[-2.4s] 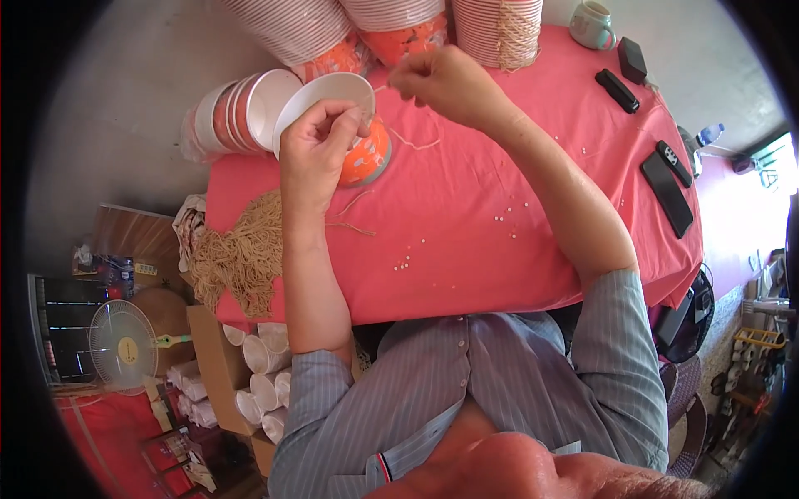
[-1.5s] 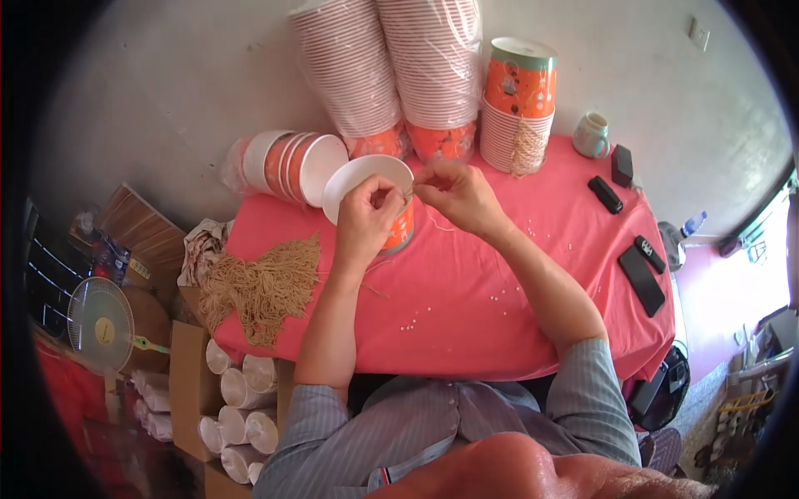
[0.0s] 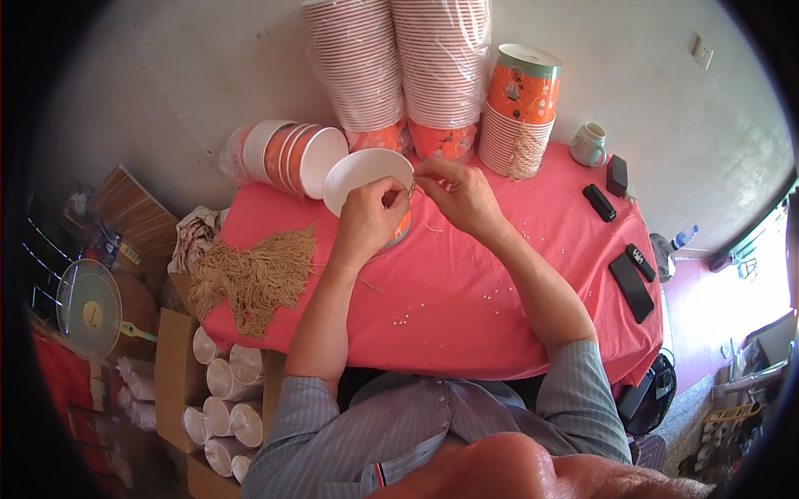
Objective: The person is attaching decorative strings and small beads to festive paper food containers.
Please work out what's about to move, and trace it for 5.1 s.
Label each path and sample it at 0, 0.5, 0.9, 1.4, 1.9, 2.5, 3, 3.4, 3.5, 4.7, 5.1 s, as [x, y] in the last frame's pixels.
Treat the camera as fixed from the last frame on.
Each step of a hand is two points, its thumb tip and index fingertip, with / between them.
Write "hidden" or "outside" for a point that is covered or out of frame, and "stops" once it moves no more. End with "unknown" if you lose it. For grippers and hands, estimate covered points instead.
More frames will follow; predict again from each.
orange paper bucket with white interior: [370, 193] [371, 190] [369, 190] [371, 189] [371, 189] [371, 189] [376, 201] [393, 201] [390, 202] [401, 203] [401, 204]
piece of tan twine: [413, 190] [417, 196] [416, 201] [420, 205] [425, 201] [424, 202] [423, 196] [427, 194] [423, 197] [418, 191] [449, 181]
left hand: [405, 193]/[403, 194] [410, 200]/[408, 197] [410, 202]/[407, 196] [411, 202]/[409, 196] [415, 207]/[411, 206] [414, 209]/[412, 205] [417, 204]/[415, 200] [421, 202]/[421, 196] [421, 202]/[420, 197] [388, 187]/[393, 188] [420, 197]/[421, 187]
right hand: [423, 180]/[419, 172] [420, 182]/[416, 182] [421, 191]/[416, 188] [427, 209]/[416, 185] [432, 196]/[433, 190] [428, 201]/[430, 193] [426, 199]/[427, 191] [424, 197]/[426, 189] [422, 197]/[424, 190] [437, 186]/[437, 181] [457, 172]/[452, 164]

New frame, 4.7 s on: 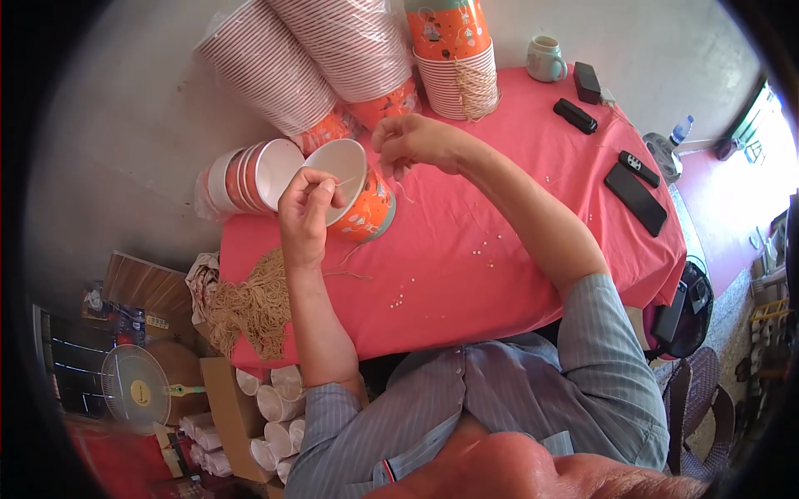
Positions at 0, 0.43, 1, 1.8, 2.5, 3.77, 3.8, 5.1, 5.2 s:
orange paper bucket with white interior: [350, 191] [340, 194] [340, 196] [335, 199] [336, 198] [336, 192] [338, 191] [404, 179] [410, 180]
piece of tan twine: [362, 172] [380, 153] [367, 170] [364, 170] [366, 175] [445, 135] [447, 131] [388, 150] [386, 161]
left hand: [327, 181]/[334, 179] [362, 178]/[361, 168] [368, 185]/[364, 173] [376, 188]/[370, 177] [363, 194]/[362, 188] [368, 206]/[366, 200] [369, 205]/[367, 200] [355, 185]/[358, 179] [365, 187]/[366, 181]
right hand: [381, 160]/[381, 155] [382, 141]/[377, 135] [365, 163]/[362, 157] [365, 168]/[360, 161] [366, 163]/[364, 159] [593, 107]/[569, 37] [602, 92]/[574, 25] [394, 151]/[391, 144] [394, 158]/[391, 152]

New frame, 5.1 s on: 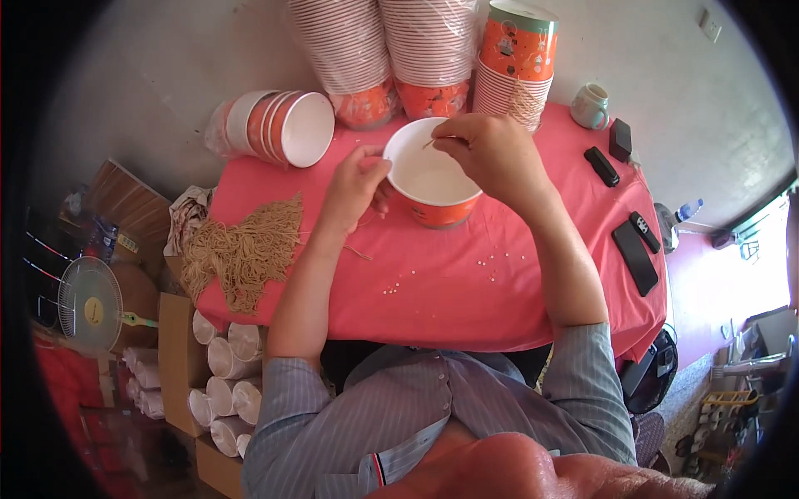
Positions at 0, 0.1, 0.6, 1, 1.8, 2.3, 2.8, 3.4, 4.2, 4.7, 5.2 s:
orange paper bucket with white interior: [434, 172] [441, 174] [453, 160] [456, 158] [460, 158] [455, 152] [455, 147] [455, 141] [432, 160] stops
piece of tan twine: [437, 138] [428, 148] [421, 160] [413, 163] [414, 162] [408, 168] [404, 163] [395, 153] [380, 168] [391, 197] [374, 185]
left hand: [386, 162]/[388, 158] [396, 167]/[396, 162] [405, 178]/[404, 175] [407, 178]/[405, 177] [409, 179]/[408, 178] [409, 175]/[407, 171] [398, 168]/[408, 163] [380, 157]/[386, 159] [360, 156]/[367, 156] [370, 179]/[371, 182] [319, 162]/[329, 159]
right hand: [443, 142]/[441, 134] [438, 148]/[436, 142] [425, 162]/[430, 164] [424, 163]/[430, 168] [421, 165]/[428, 166] [418, 169]/[421, 166] [417, 163]/[421, 163] [423, 152]/[415, 145] [422, 178]/[413, 176] [427, 182]/[418, 179] [395, 190]/[385, 180]

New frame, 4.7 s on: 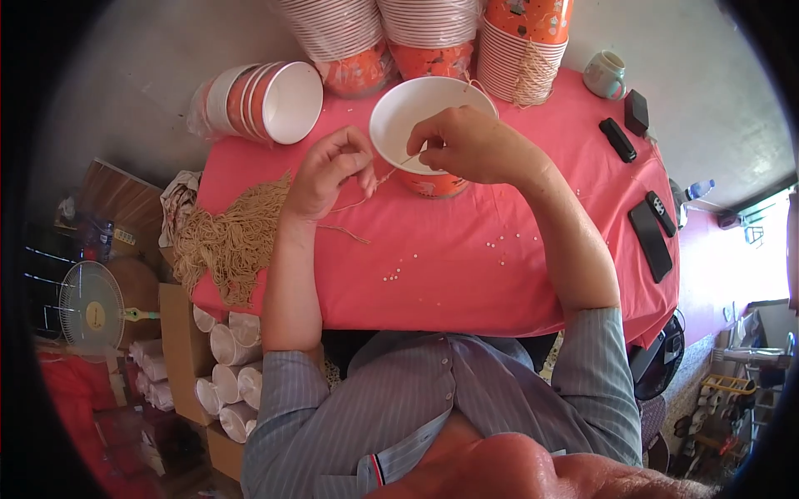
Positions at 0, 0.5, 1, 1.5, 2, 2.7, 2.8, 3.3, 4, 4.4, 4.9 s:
orange paper bucket with white interior: [433, 135] [435, 131] [435, 129] [440, 129] [451, 125] [462, 116] [465, 115] [469, 109] [483, 110] [476, 117] [464, 148]
piece of tan twine: [388, 175] [366, 163] [383, 152] [385, 159] [390, 152] [403, 142] [404, 141] [410, 115] [401, 116] [368, 100] [421, 80]
left hand: [363, 155]/[364, 157] [299, 141]/[311, 137] [390, 188]/[376, 121] [371, 169]/[371, 156] [386, 165]/[386, 158] [401, 141]/[403, 136] [398, 147]/[402, 149] [373, 149]/[367, 133] [373, 141]/[378, 145] [330, 94]/[337, 93] [398, 62]/[403, 55]
right hand: [429, 155]/[418, 152] [392, 167]/[380, 155] [390, 158]/[389, 153] [399, 151]/[396, 147] [401, 140]/[407, 137] [410, 126]/[416, 125] [414, 125]/[417, 123] [419, 114]/[423, 113] [440, 96]/[436, 98] [429, 110]/[431, 106] [416, 96]/[413, 99]

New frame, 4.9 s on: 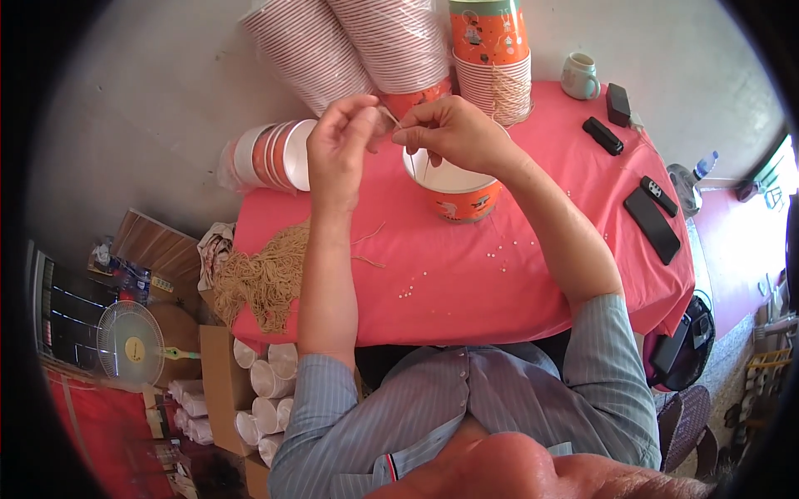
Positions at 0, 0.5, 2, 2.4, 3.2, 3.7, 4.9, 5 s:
piece of tan twine: [398, 125] [407, 117] [417, 142] [415, 155] [401, 153] [401, 162] [405, 151] [405, 151]
left hand: [376, 114]/[381, 107] [401, 131]/[406, 134] [400, 149]/[407, 157] [398, 147]/[402, 154] [395, 144]/[406, 150] [397, 145]/[407, 149] [391, 146]/[399, 147] [389, 144]/[399, 148]
right hand: [395, 138]/[397, 140] [402, 119]/[401, 129] [425, 127]/[427, 125] [437, 153]/[439, 148] [400, 148]/[397, 144] [413, 166]/[410, 165] [416, 153]/[420, 153] [415, 153]/[421, 150]

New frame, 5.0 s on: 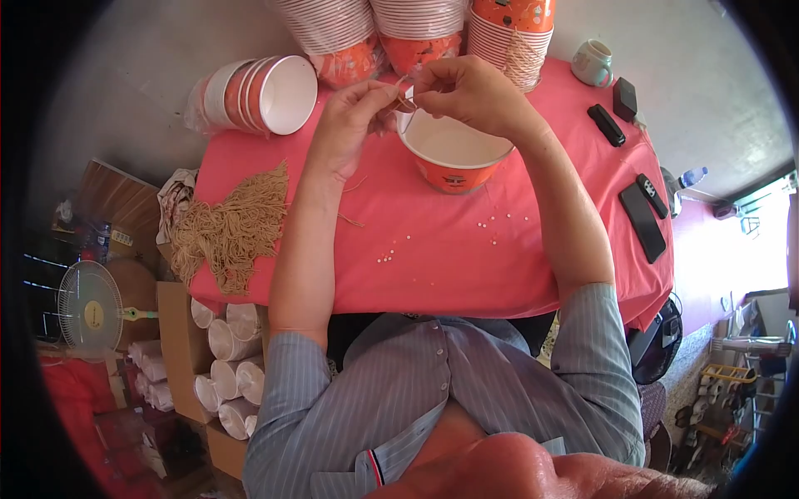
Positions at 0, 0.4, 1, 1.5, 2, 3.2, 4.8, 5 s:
piece of tan twine: [406, 99] [413, 104] [415, 110] [420, 110] [413, 111] [410, 120] [421, 90] [429, 85]
left hand: [390, 88]/[400, 95] [398, 99]/[405, 109] [403, 113]/[412, 119] [410, 118]/[417, 122] [409, 110]/[412, 115] [398, 97]/[408, 102] [412, 105]/[412, 99] [399, 100]/[398, 96]
right hand: [419, 102]/[424, 101] [427, 93]/[423, 88] [426, 94]/[421, 90] [424, 100]/[424, 104] [428, 114]/[422, 108] [425, 128]/[423, 125] [432, 80]/[422, 74] [444, 67]/[441, 61]

